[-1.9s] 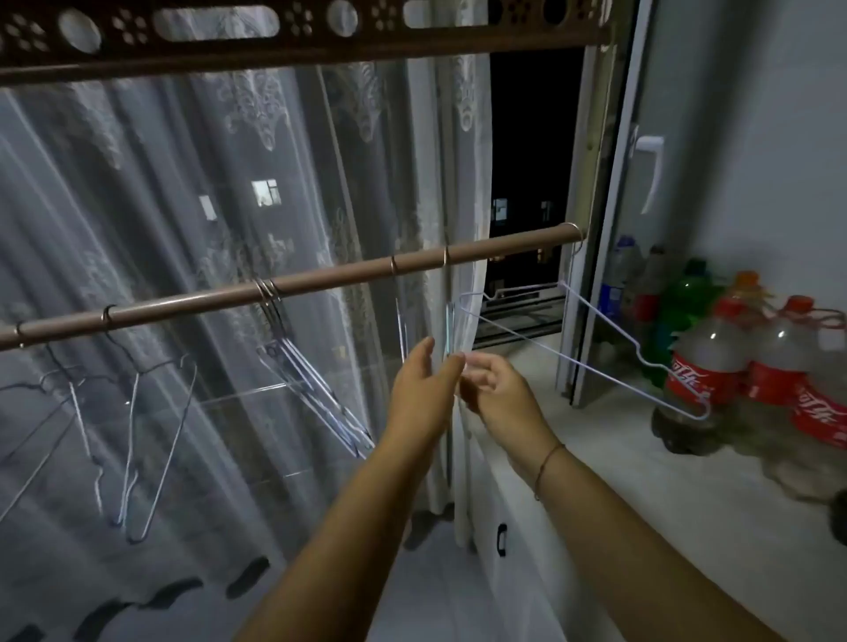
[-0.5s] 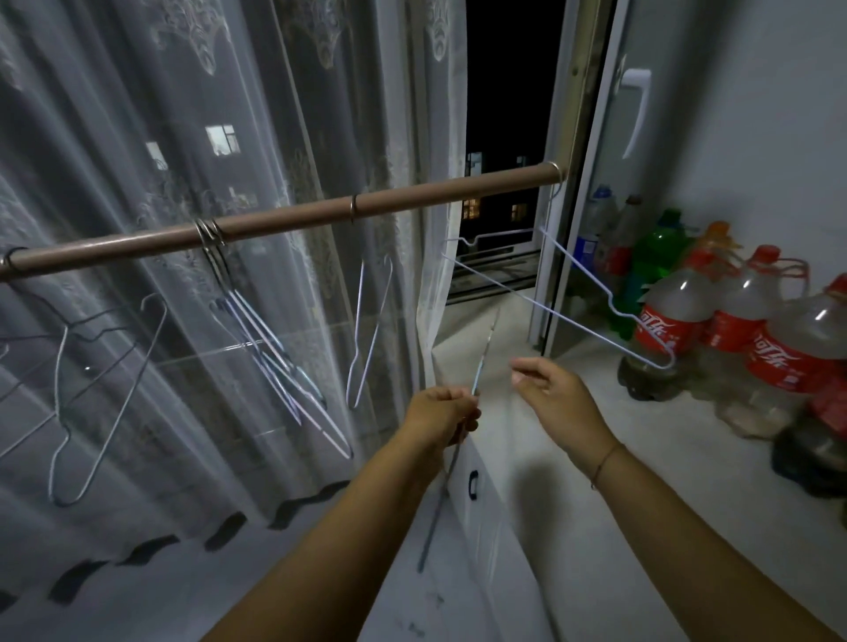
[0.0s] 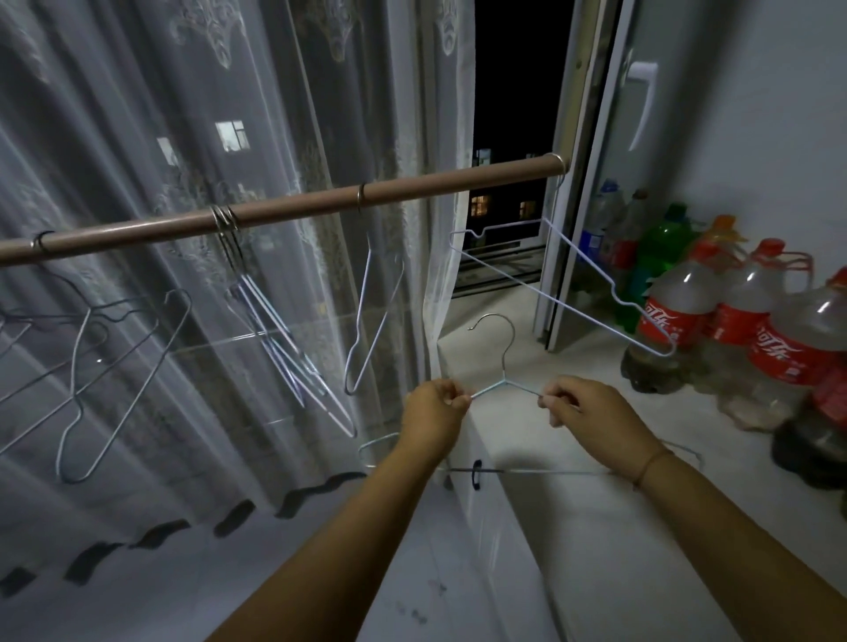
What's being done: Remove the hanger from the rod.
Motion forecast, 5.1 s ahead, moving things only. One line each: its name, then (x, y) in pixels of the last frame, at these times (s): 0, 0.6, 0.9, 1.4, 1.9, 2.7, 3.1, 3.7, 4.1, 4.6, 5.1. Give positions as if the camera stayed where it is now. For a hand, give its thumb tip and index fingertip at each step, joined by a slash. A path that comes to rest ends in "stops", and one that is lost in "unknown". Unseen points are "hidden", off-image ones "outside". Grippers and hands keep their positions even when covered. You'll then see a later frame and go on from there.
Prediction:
light blue wire hanger: (510, 430) (531, 311) (514, 280) (484, 266) (466, 292) stops
light blue wire hanger: (285, 344) (285, 344) (285, 344) (285, 344) (285, 344) (278, 331) (287, 318) (288, 296) (296, 334) (284, 418) (312, 428)
pale pink wire hanger: (298, 368) (298, 368) (298, 368) (298, 368) (298, 368) (293, 362) (282, 350) (236, 351) stops
lavender wire hanger: (274, 351) (274, 351) (274, 351) (274, 351) (274, 351) (261, 334) (203, 329) (148, 341) stops
left hand: (470, 391)/(470, 391) (531, 277)/(538, 281) (501, 241)/(507, 244) (400, 231)/(397, 223) (397, 277)/(407, 282) (269, 295)/(276, 309) (223, 295)/(232, 303) (256, 240)/(257, 239) (304, 289)/(311, 301) (329, 391)/(332, 400) (325, 382)/(332, 379)
right hand: (548, 398)/(543, 409) (546, 286)/(522, 276) (517, 248)/(493, 243) (468, 249)/(464, 227) (409, 313)/(404, 308) (267, 330)/(261, 343) (291, 301)/(270, 313) (304, 269)/(280, 282) (306, 319)/(290, 337) (358, 366)/(349, 344) (377, 397)/(358, 398)

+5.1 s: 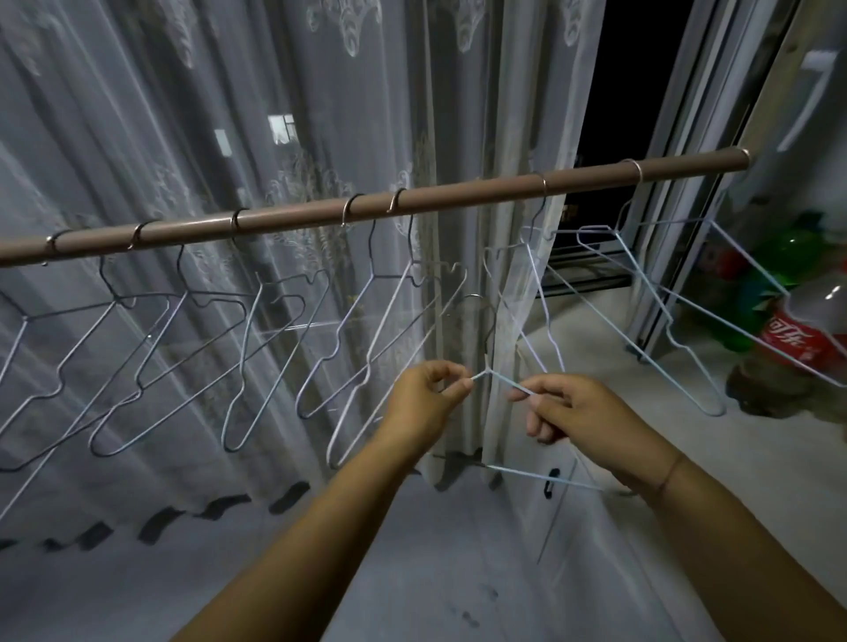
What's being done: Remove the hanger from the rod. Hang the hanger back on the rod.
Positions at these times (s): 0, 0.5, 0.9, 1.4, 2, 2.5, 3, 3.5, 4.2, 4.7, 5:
light blue wire hanger: (496, 424) (542, 333) (519, 315) (478, 309) stops
pale pink wire hanger: (390, 344) (390, 344) (390, 344) (390, 344) (436, 332) (408, 397) (437, 451) (511, 415) (479, 339) (465, 342) (441, 320)
left hand: (471, 376)/(474, 373) (535, 263)/(544, 279) (509, 256)/(518, 266) (410, 250)/(403, 232) (422, 264)/(436, 271) (415, 360)/(429, 349) (399, 415)/(422, 415) (478, 346)/(492, 348) (460, 267)/(482, 283) (474, 321)/(490, 331) (424, 295)/(425, 284)
right hand: (531, 395)/(508, 395) (533, 289)/(505, 286) (507, 278)/(483, 276) (448, 300)/(456, 262) (426, 294)/(411, 292) (449, 349)/(438, 344) (459, 415)/(448, 414) (485, 346)/(468, 344) (462, 257)/(454, 253) (454, 265)/(448, 261) (462, 265)/(465, 239)

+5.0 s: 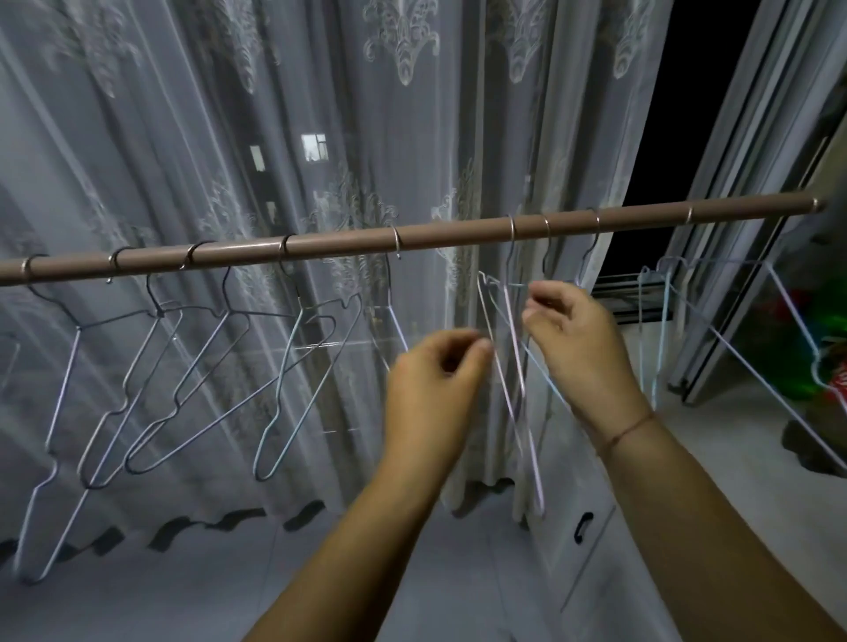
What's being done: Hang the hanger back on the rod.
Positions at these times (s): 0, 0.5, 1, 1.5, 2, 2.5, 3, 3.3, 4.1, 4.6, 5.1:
lavender wire hanger: (397, 351) (409, 375) (381, 427) (435, 479) (492, 404) (466, 367) stops
lavender wire hanger: (225, 371) (225, 371) (225, 371) (225, 371) (225, 371) (225, 371) (225, 371) (225, 371) (211, 402) (247, 369) (245, 425)
left hand: (485, 337)/(485, 324) (411, 322)/(421, 321) (412, 393)/(423, 399) (413, 424)/(424, 421) (489, 340)/(505, 350) (461, 302)/(477, 308) (414, 329)/(425, 335) (222, 325)/(238, 313) (214, 344)/(235, 340) (240, 306)/(246, 307) (226, 421)/(250, 408)
right hand: (523, 306)/(525, 278) (409, 385)/(409, 364) (428, 407)/(445, 369) (478, 484)/(454, 477) (483, 406)/(463, 374) (474, 404)/(461, 368) (460, 427)/(469, 372) (300, 441)/(294, 387) (184, 389)/(184, 373) (226, 347)/(221, 339) (258, 407)/(272, 378)

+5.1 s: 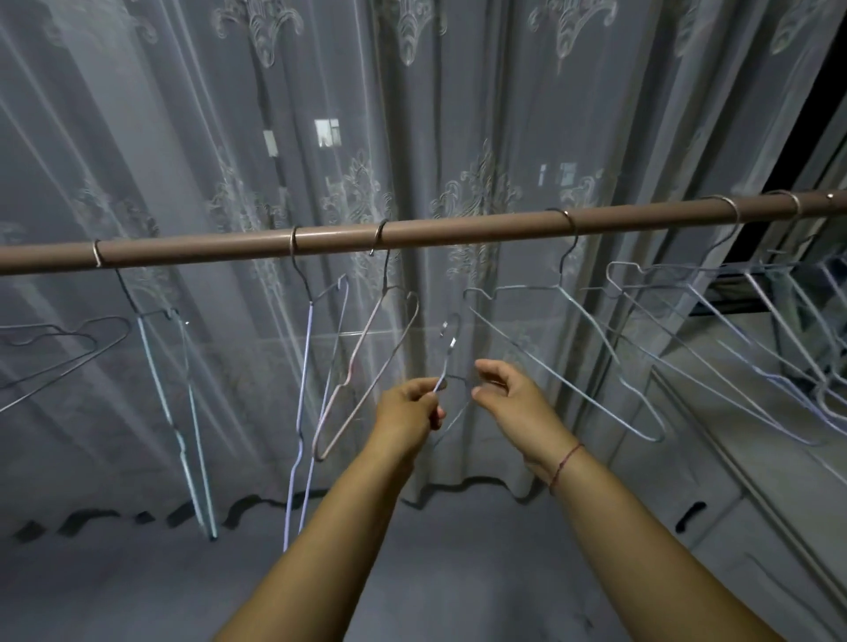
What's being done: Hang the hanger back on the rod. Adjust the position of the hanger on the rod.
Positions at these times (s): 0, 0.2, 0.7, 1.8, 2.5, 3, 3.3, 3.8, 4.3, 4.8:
lavender wire hanger: (434, 404) (426, 424) (518, 423) (515, 358) stops
pale pink wire hanger: (371, 360) (371, 360) (371, 360) (371, 360) (387, 370) (401, 413) (408, 454) (463, 421) (420, 391) (390, 368)
left hand: (428, 399)/(443, 386) (422, 414)/(446, 408) (487, 380)/(475, 370) (430, 288)/(430, 272) (396, 309)/(406, 317) (407, 399)/(421, 387) (406, 427)/(421, 441) (432, 320)/(434, 330) (411, 311)/(421, 320) (342, 323)/(334, 304)
right hand: (472, 386)/(472, 357) (481, 417)/(476, 382) (558, 441)/(540, 446) (515, 358)/(525, 307) (388, 350)/(363, 339) (447, 377)/(440, 368) (452, 430)/(448, 409) (447, 369)/(415, 361) (406, 340)/(379, 344) (387, 349)/(396, 301)

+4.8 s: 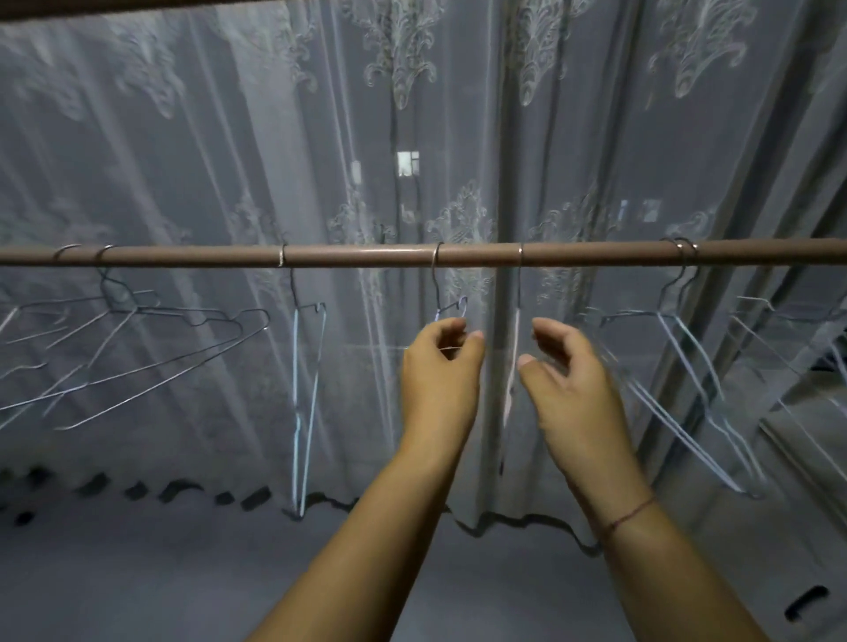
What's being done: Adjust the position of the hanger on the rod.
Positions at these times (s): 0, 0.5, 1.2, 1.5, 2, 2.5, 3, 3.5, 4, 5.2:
turquoise wire hanger: (307, 390) (307, 390) (311, 365) (299, 390) (324, 394) (309, 350) (311, 368) (330, 372) stops
periwinkle blue wire hanger: (93, 351) (93, 351) (93, 351) (93, 351) (93, 351) (93, 351) (93, 351) (93, 351) (109, 349) (122, 384)
left hand: (476, 325)/(466, 309) (276, 314)/(274, 296) (295, 313)/(300, 310) (286, 381)/(287, 370) (281, 353)/(296, 355) (294, 316)/(302, 325) (279, 333)/(287, 334) (69, 290)/(78, 277) (83, 317)/(77, 325) (91, 353)/(82, 367)
right hand: (520, 351)/(528, 310) (285, 400)/(306, 354) (272, 345)/(255, 334) (318, 379)/(327, 366) (333, 392)/(333, 390) (298, 336)/(272, 338) (289, 352)/(295, 335) (100, 344)/(100, 308) (35, 357)/(57, 328) (94, 370)/(115, 352)

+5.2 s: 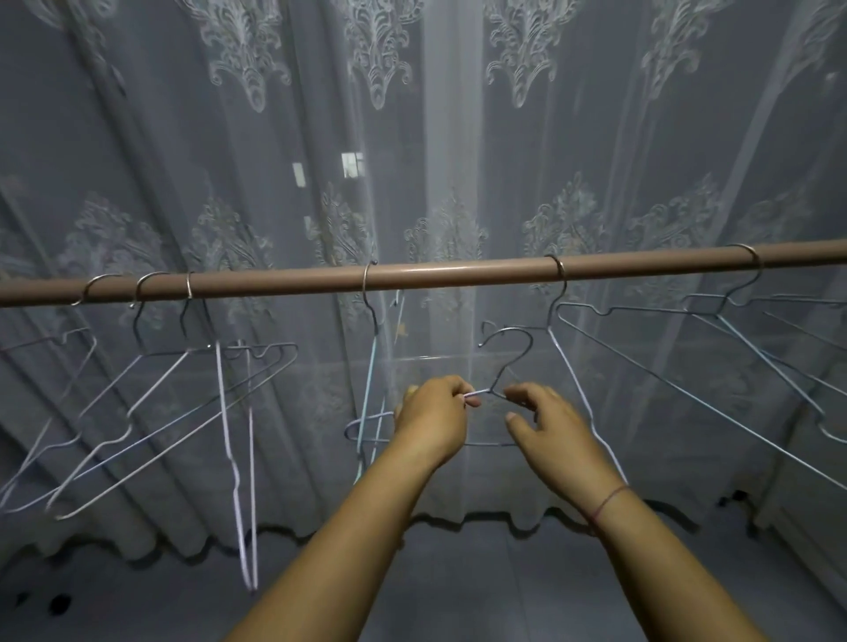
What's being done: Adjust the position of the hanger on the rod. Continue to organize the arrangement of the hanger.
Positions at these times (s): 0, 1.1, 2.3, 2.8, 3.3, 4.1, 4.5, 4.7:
periwinkle blue wire hanger: (470, 421) (523, 393) (504, 396) stops
pale pink wire hanger: (238, 443) (238, 443) (238, 443) (217, 421) (244, 421) (227, 517) (285, 552) (296, 540)
left hand: (456, 389)/(479, 406) (503, 331)/(524, 331) (235, 332)/(239, 309) (217, 399)/(230, 378) (259, 381)/(269, 354) (255, 520)/(265, 510) (247, 513)/(268, 515) (256, 482)/(254, 469)
right hand: (508, 409)/(500, 384) (519, 347)/(498, 346) (331, 375)/(327, 329) (239, 451)/(238, 443) (251, 431)/(216, 427) (315, 494)/(333, 455) (322, 539)/(319, 548) (321, 534)/(313, 547)

